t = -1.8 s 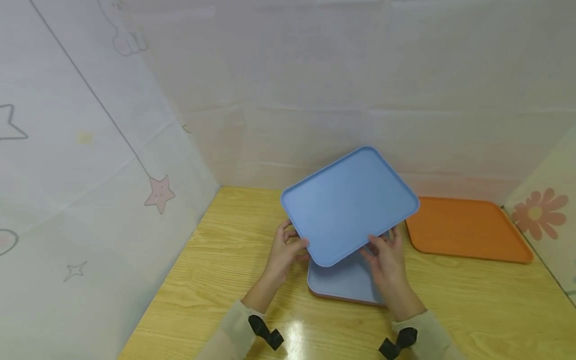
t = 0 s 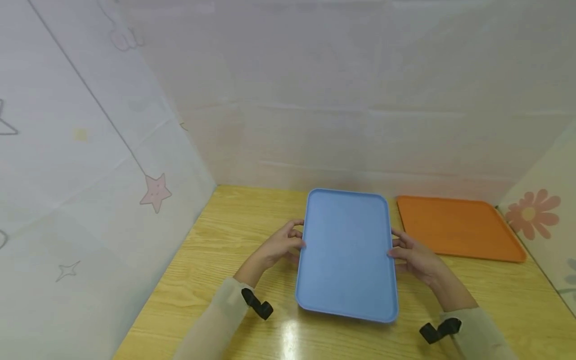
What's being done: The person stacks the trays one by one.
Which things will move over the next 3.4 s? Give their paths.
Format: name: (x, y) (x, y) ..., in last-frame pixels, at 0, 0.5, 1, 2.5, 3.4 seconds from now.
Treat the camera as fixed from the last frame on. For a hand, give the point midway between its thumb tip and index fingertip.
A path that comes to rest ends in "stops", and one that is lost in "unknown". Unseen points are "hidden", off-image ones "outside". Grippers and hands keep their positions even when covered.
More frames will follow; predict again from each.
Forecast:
right hand: (380, 240) (381, 235) (379, 232) (379, 237) (428, 234)

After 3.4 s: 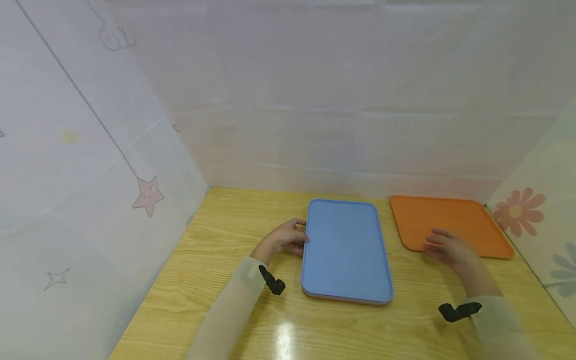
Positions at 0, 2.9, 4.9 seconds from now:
right hand: (420, 233) (478, 241) unknown

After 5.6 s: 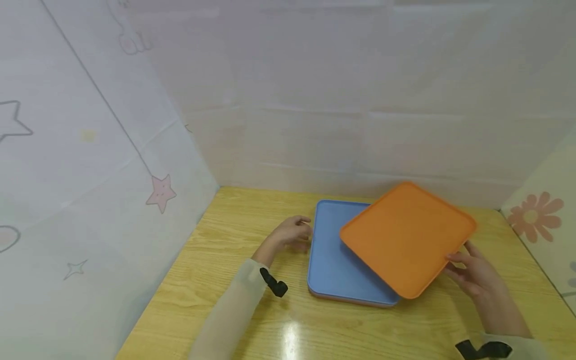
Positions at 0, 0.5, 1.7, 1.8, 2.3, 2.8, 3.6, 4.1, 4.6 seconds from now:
orange tray: (409, 236) (380, 246) (357, 250) (357, 248) (356, 242) stops
right hand: (448, 245) (420, 243) (392, 234) (391, 233) (390, 231) (387, 231) (383, 231) stops

